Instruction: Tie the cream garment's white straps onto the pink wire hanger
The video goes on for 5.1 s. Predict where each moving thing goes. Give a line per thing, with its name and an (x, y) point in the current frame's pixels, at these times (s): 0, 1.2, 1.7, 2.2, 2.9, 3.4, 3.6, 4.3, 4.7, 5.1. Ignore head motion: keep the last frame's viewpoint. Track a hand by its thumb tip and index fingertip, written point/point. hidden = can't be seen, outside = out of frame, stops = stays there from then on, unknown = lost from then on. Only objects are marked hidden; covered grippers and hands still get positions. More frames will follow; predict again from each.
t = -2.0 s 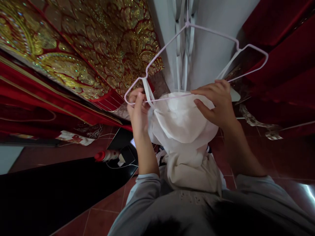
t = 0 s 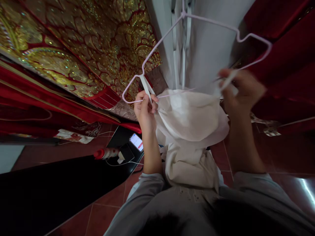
pink wire hanger: (191, 59) (187, 64) (181, 63) (186, 60) (177, 64) (180, 62) (180, 62) (184, 62) (187, 63) (188, 62)
cream garment with white straps: (189, 128) (176, 130) (178, 132) (184, 128) (186, 128) (184, 127) (182, 129) (177, 127) (178, 128) (180, 128)
left hand: (147, 93)/(149, 98) (94, 104)/(92, 89) (139, 96)/(146, 100) (143, 99)/(150, 103) (138, 96)/(145, 102) (131, 94)/(140, 101) (134, 95)/(142, 101) (121, 104)/(121, 99) (132, 83)/(130, 85) (128, 81)/(126, 76)
right hand: (221, 86)/(226, 75) (192, 97)/(192, 76) (201, 96)/(205, 73) (223, 77)/(252, 45) (209, 84)/(228, 54) (227, 73)/(234, 56) (209, 72)/(221, 65) (191, 100)/(187, 94) (192, 100)/(191, 94) (191, 101)/(190, 95)

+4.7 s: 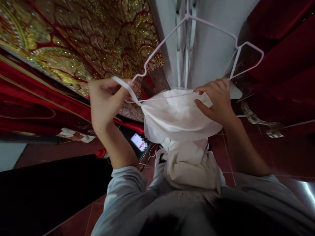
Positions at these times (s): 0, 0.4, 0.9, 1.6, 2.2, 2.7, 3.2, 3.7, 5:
left hand: (136, 82)/(134, 84) (132, 80)/(130, 75) (161, 105)/(154, 102) (153, 118)/(153, 116) (151, 124)/(158, 109) (158, 122)/(158, 109) (159, 105)/(159, 104) (144, 106)/(142, 102) (129, 82)/(129, 83)

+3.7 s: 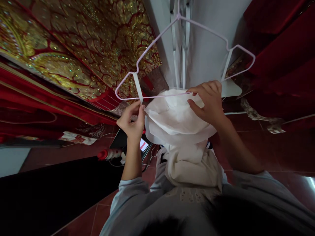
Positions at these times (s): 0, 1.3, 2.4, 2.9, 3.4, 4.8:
pink wire hanger: (183, 62) (185, 61) (178, 62) (177, 62) (179, 64) (175, 61)
cream garment with white straps: (180, 127) (180, 127) (183, 126) (188, 123) (186, 129) (178, 129)
left hand: (142, 107)/(140, 102) (127, 84)/(127, 85) (143, 88)/(147, 96) (143, 88)/(146, 96) (146, 96)/(142, 94) (127, 87)/(130, 87)
right hand: (188, 100)/(186, 95) (191, 98)/(188, 93) (225, 46)/(233, 15) (252, 44)/(272, 16) (189, 100)/(188, 94) (187, 100)/(187, 98)

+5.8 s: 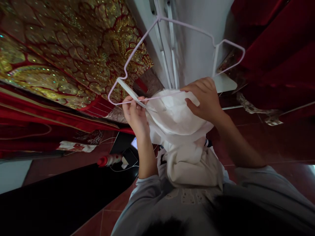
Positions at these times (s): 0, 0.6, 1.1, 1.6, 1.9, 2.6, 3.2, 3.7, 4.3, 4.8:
pink wire hanger: (170, 62) (166, 63) (173, 59) (171, 61) (172, 59) (172, 60) (170, 60) (159, 64) (167, 62) (176, 62)
cream garment with white straps: (180, 127) (177, 128) (176, 127) (177, 128) (172, 131) (176, 127) (176, 130) (172, 131) (171, 131) (175, 129)
left hand: (133, 99)/(132, 99) (108, 110)/(105, 104) (113, 100)/(114, 97) (118, 94)/(116, 94) (116, 96)/(118, 95) (118, 94)/(115, 98) (125, 95)/(111, 90) (134, 103)/(141, 98) (125, 109)/(105, 85) (121, 86)/(121, 87)
right hand: (184, 101)/(180, 95) (184, 100)/(178, 95) (189, 100)/(183, 92) (204, 86)/(203, 74) (208, 77)/(219, 59) (243, 36)/outside (185, 105)/(182, 83) (172, 106)/(168, 93) (180, 102)/(178, 85) (186, 102)/(184, 89)

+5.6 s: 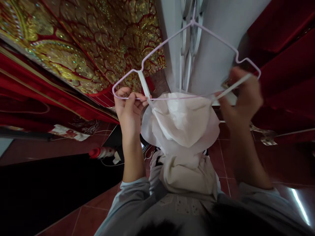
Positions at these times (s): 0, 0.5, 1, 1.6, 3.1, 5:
pink wire hanger: (190, 67) (189, 66) (193, 65) (192, 65) (181, 65) (189, 65)
left hand: (136, 92)/(128, 92) (131, 93)/(120, 90) (147, 100)/(144, 96) (110, 86)/(100, 75) (149, 84)/(153, 91) (140, 69)/(146, 68)
right hand: (217, 93)/(233, 70) (217, 79)/(229, 67) (187, 108)/(183, 98) (188, 110)/(185, 99) (263, 85)/(286, 70) (218, 92)/(246, 63)

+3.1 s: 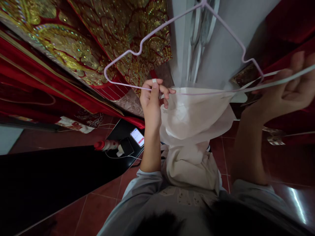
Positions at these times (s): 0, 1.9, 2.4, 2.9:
pink wire hanger: (192, 56) (200, 55) (207, 53) (204, 57)
cream garment with white straps: (193, 126) (191, 126) (201, 125) (187, 127)
left hand: (156, 76)/(160, 84) (148, 59)/(154, 58) (156, 67)/(156, 68) (158, 75)/(163, 73)
right hand: (283, 79)/(313, 62) (229, 87)/(264, 54) (279, 87)/outside (202, 96)/(204, 80)

